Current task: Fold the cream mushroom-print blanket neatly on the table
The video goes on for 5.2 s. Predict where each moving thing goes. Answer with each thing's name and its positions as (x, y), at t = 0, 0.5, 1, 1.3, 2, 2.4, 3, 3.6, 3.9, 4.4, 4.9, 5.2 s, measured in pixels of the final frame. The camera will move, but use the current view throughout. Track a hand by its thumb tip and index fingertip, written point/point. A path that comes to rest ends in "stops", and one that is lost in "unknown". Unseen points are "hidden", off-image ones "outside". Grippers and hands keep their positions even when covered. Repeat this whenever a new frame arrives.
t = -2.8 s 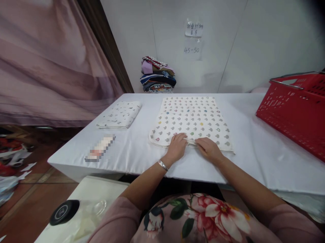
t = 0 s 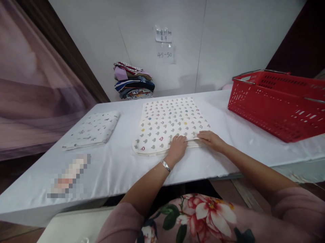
left hand: (186, 144)/(187, 145) (192, 145)/(194, 145) (192, 143)/(191, 145) (191, 141)/(189, 145) (192, 144)/(193, 146) (192, 146)/(192, 149) (190, 145)/(192, 147) (191, 144)/(191, 145) (188, 148)/(190, 146) (136, 151)/(138, 148) (137, 154)/(138, 157) (138, 155)/(142, 155)
right hand: (200, 140)/(195, 139) (200, 147)/(194, 141) (207, 144)/(203, 136) (211, 142)/(204, 137) (215, 141)/(212, 141) (215, 143)/(214, 145) (216, 146)/(211, 146) (208, 143)/(202, 141) (195, 150)/(190, 142) (196, 152)/(191, 143) (168, 148)/(164, 147) (155, 143)/(153, 140)

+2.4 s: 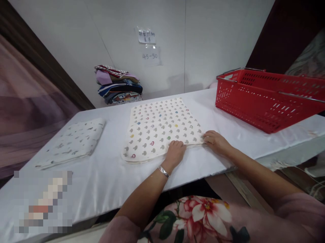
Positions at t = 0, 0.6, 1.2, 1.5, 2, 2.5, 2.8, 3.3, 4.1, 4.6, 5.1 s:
cream mushroom-print blanket: (160, 125) (160, 126) (158, 127) (164, 127) (164, 128) (161, 128) (163, 126) (163, 125) (152, 129) (154, 129) (161, 125)
left hand: (184, 148)/(184, 150) (182, 147)/(184, 148) (182, 146)/(183, 147) (181, 150)/(182, 147) (125, 161)/(128, 156) (127, 164)/(129, 166) (128, 164)/(132, 164) (129, 160)/(132, 164) (124, 163)/(129, 166) (127, 164)/(130, 166) (125, 164)/(127, 167)
right hand: (205, 142)/(205, 144) (207, 145)/(203, 145) (199, 143)/(193, 141) (187, 151)/(182, 143) (188, 153)/(183, 144) (159, 153)/(156, 152) (146, 149)/(144, 146) (137, 153)/(135, 148) (132, 155)/(128, 151) (136, 143)/(134, 139) (137, 138)/(137, 134)

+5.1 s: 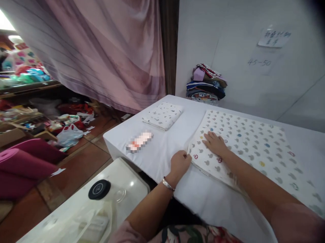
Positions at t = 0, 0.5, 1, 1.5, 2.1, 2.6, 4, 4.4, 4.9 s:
cream mushroom-print blanket: (246, 147) (242, 148) (238, 144) (238, 143) (237, 145) (243, 149) (256, 155) stops
left hand: (188, 156)/(188, 160) (188, 155)/(187, 160) (187, 155)/(185, 160) (186, 157)/(185, 161) (187, 155)/(185, 160) (188, 154)/(187, 158) (206, 145)/(205, 150) (222, 177)/(216, 175) (232, 172)/(231, 172)
right hand: (204, 140)/(204, 135) (217, 142)/(216, 136) (216, 130)/(216, 126) (210, 126)/(211, 122) (226, 136)/(227, 130) (254, 153)/(252, 146) (233, 174)/(227, 168) (234, 173)/(228, 171) (236, 174)/(230, 175)

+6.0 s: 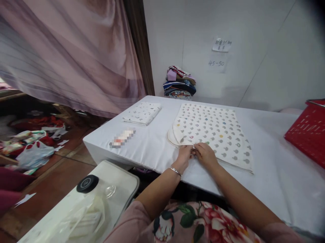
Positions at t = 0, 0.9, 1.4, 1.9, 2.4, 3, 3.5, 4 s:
left hand: (194, 148)/(194, 147) (183, 144)/(181, 141) (185, 142)/(173, 133) (173, 136)/(170, 136) (170, 137)/(169, 137) (169, 134)/(168, 139) (165, 135)/(166, 137) (165, 136)/(164, 133)

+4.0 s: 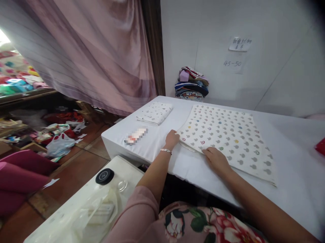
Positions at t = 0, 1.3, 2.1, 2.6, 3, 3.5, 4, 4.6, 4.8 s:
cream mushroom-print blanket: (224, 134) (224, 134) (223, 134) (222, 133) (222, 133) (221, 133) (220, 131) (219, 126) (219, 126)
left hand: (177, 136)/(176, 133) (188, 145)/(191, 144) (189, 146)/(189, 147) (190, 145)/(190, 146) (190, 146)/(189, 148) (190, 146)/(189, 147) (190, 144)/(193, 144) (190, 138)/(193, 139) (192, 137)/(194, 138)
right hand: (207, 154)/(202, 152) (193, 146)/(192, 142) (197, 153)/(196, 151) (206, 148)/(203, 150) (206, 151)/(203, 153) (206, 151)/(202, 150) (208, 151)/(202, 148) (258, 168)/(248, 159) (270, 173)/(261, 166)

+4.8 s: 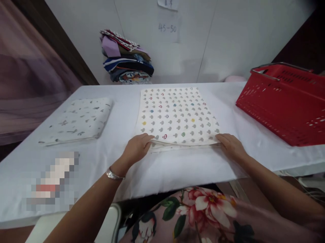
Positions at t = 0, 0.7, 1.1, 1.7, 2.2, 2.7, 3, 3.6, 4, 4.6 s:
cream mushroom-print blanket: (175, 115) (175, 114) (174, 116) (178, 118) (179, 120) (179, 121) (179, 122) (182, 125) stops
left hand: (150, 141)/(154, 139) (150, 143)/(154, 141) (153, 151)/(156, 151) (152, 149)/(154, 147) (152, 149)/(155, 148) (152, 156)/(157, 152) (151, 151)/(157, 148) (149, 158)/(156, 155) (151, 161)/(158, 156) (142, 145)/(142, 144)
right hand: (221, 142)/(215, 138) (222, 138)/(216, 137) (224, 145)/(216, 142) (224, 148)/(216, 144) (224, 148)/(216, 143) (223, 148)/(216, 144) (221, 145)/(215, 143) (231, 147)/(223, 145) (230, 153)/(224, 149) (226, 132)/(222, 132)

